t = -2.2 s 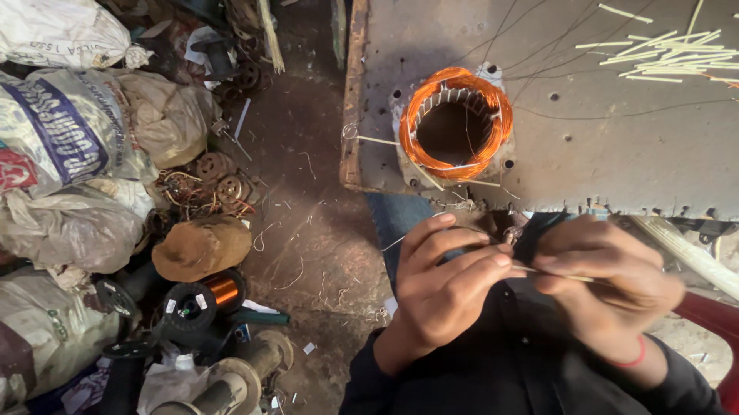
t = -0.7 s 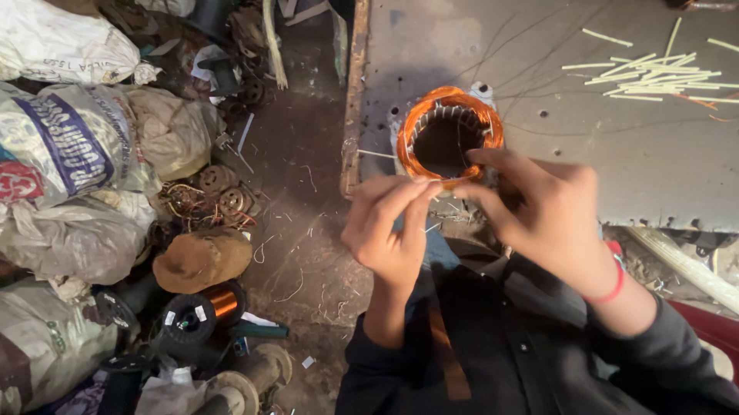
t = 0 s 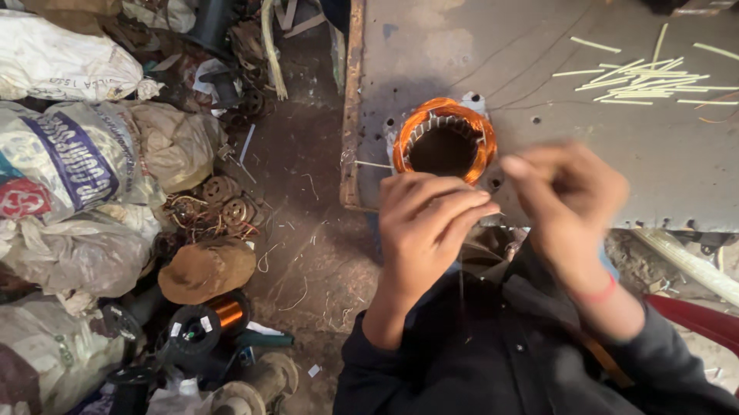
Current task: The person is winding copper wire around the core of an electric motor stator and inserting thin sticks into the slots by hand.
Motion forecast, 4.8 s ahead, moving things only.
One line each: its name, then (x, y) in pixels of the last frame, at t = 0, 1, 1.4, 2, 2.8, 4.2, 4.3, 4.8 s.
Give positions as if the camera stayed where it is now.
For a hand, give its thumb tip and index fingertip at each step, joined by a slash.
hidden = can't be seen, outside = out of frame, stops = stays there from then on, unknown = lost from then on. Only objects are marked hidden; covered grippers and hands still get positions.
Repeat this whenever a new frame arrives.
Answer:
left hand: (495, 207)/(483, 195) (486, 209)/(511, 201) (486, 207)/(490, 205) (476, 206)/(486, 201) (477, 206)/(492, 197) (485, 214)/(499, 206) stops
right hand: (513, 169)/(522, 174) (551, 258)/(555, 255) (538, 240)/(550, 212) (521, 219)/(515, 215) (524, 215)/(518, 212) (518, 220)/(518, 215) (518, 217)/(520, 211) (523, 216)/(519, 209)

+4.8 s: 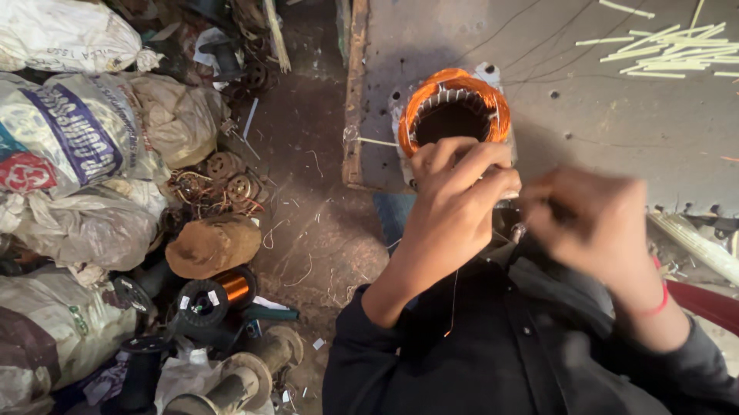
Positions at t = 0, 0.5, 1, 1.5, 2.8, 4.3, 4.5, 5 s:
left hand: (501, 195)/(513, 191) (499, 194)/(509, 191) (511, 201)/(519, 178) (509, 204)/(518, 192) (510, 211)/(527, 196) (515, 209)/(527, 178) (507, 203)/(516, 180) (504, 204)/(512, 191)
right hand: (535, 198)/(531, 190) (528, 206)/(524, 196) (543, 234)/(550, 209) (558, 206)/(549, 201) (545, 221)/(548, 212) (545, 218)/(549, 201) (531, 217)/(545, 202) (529, 204)/(533, 200)

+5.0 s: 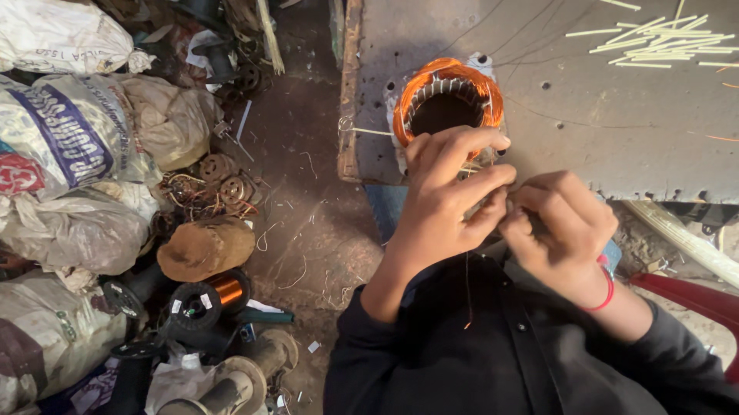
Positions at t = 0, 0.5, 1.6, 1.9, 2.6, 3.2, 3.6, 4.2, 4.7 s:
thin cream sleeve stick: hidden hidden hidden hidden (569, 252) (560, 247) (560, 250) (645, 318) (651, 314)
left hand: (499, 194)/(506, 180) (479, 151)/(480, 142) (424, 222)/(421, 209) (439, 251)/(434, 252) (503, 257)/(499, 249) (524, 265)/(502, 268) (511, 276)/(501, 262) (574, 332)/(559, 341) (596, 288)/(599, 306)
right hand: (524, 194)/(527, 189) (522, 196)/(530, 191) (623, 58)/(615, 47) (621, 44)/(632, 37) (568, 263)/(559, 251) (559, 262)/(550, 256) (565, 265)/(550, 251) (651, 342)/(638, 317) (633, 322)/(632, 301)

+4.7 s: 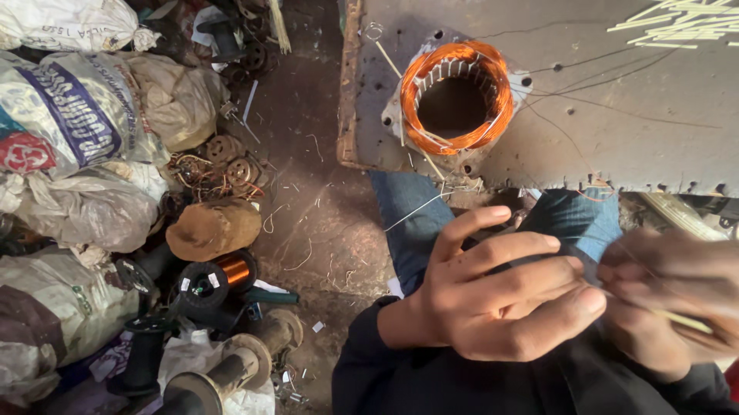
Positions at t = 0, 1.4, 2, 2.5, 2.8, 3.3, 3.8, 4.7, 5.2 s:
thin cream sleeve stick: (658, 310) (460, 163) hidden hidden hidden hidden hidden hidden hidden
left hand: (598, 282)/(599, 301) (473, 185)/(461, 181) (484, 180)/(479, 169) (503, 170)/(519, 151) (491, 181)/(526, 151) (497, 171)/(508, 154) (494, 172)/(513, 149) (497, 182)/(515, 156) (502, 180)/(521, 153)
right hand: (638, 317)/(639, 296) (579, 349)/(581, 338) (566, 146)/(573, 146) (561, 193)/(586, 174) (551, 207)/(558, 203) (555, 190)/(571, 177) (535, 173)/(543, 175) (535, 185)/(534, 173) (536, 187)/(535, 175)

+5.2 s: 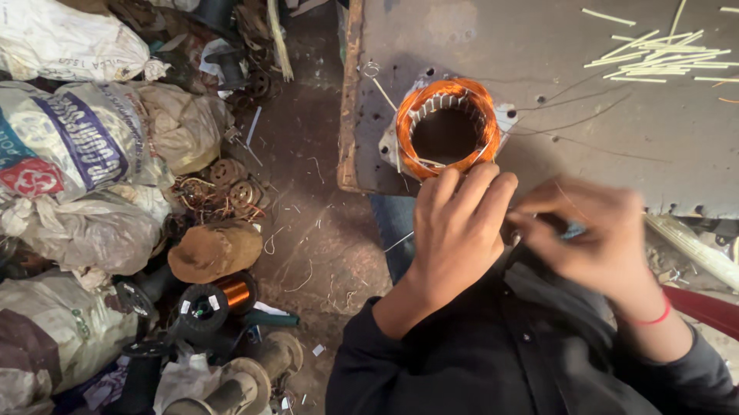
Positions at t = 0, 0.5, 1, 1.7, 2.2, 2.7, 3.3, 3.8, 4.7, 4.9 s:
left hand: (496, 200)/(512, 175) (494, 201)/(509, 179) (494, 202)/(510, 178) (511, 201)/(516, 180) (512, 204)/(518, 188) (512, 211)/(524, 189) (512, 214)/(524, 194) (517, 214)/(530, 193) (402, 194)/(375, 157) (398, 191)/(387, 184)
right hand: (528, 207)/(526, 195) (526, 209)/(524, 200) (525, 210)/(524, 199) (549, 225)/(560, 196) (542, 211)/(545, 208) (549, 206)/(553, 207) (541, 215)/(547, 208) (537, 236)/(534, 232) (513, 219)/(518, 184) (656, 131)/(653, 123)

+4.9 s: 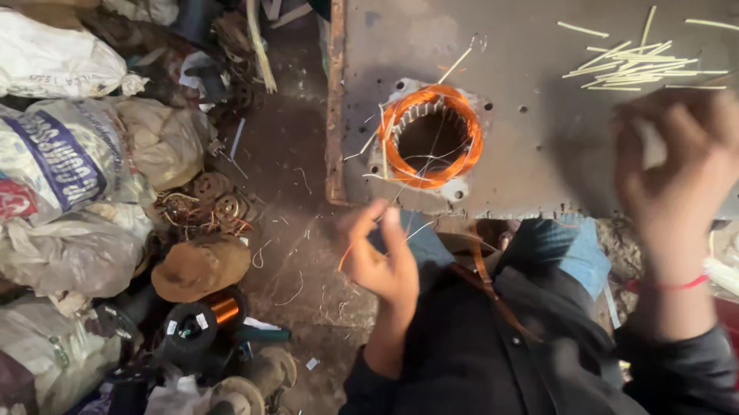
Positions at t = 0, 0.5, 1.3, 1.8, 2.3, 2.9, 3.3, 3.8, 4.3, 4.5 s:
thin cream sleeve stick: hidden hidden (613, 215) (605, 260) (582, 264) (587, 260) (564, 260) (550, 258) (606, 311) (608, 297)
left hand: (385, 199)/(373, 193) (431, 189)/(433, 181) (528, 272)/(534, 267) (531, 272)/(533, 266) (530, 266)/(529, 265) (526, 268)/(517, 267) (530, 264)/(521, 257) (505, 254)/(503, 240) (554, 287)/(548, 272) (542, 267)/(536, 255)
right hand: (632, 132)/(629, 125) (651, 106)/(649, 104) (623, 239)/(625, 232) (605, 271)/(591, 265) (586, 275)/(575, 272) (587, 270)/(576, 267) (555, 269)/(547, 260) (547, 264)/(542, 252) (579, 308)/(591, 288) (572, 287)/(582, 271)

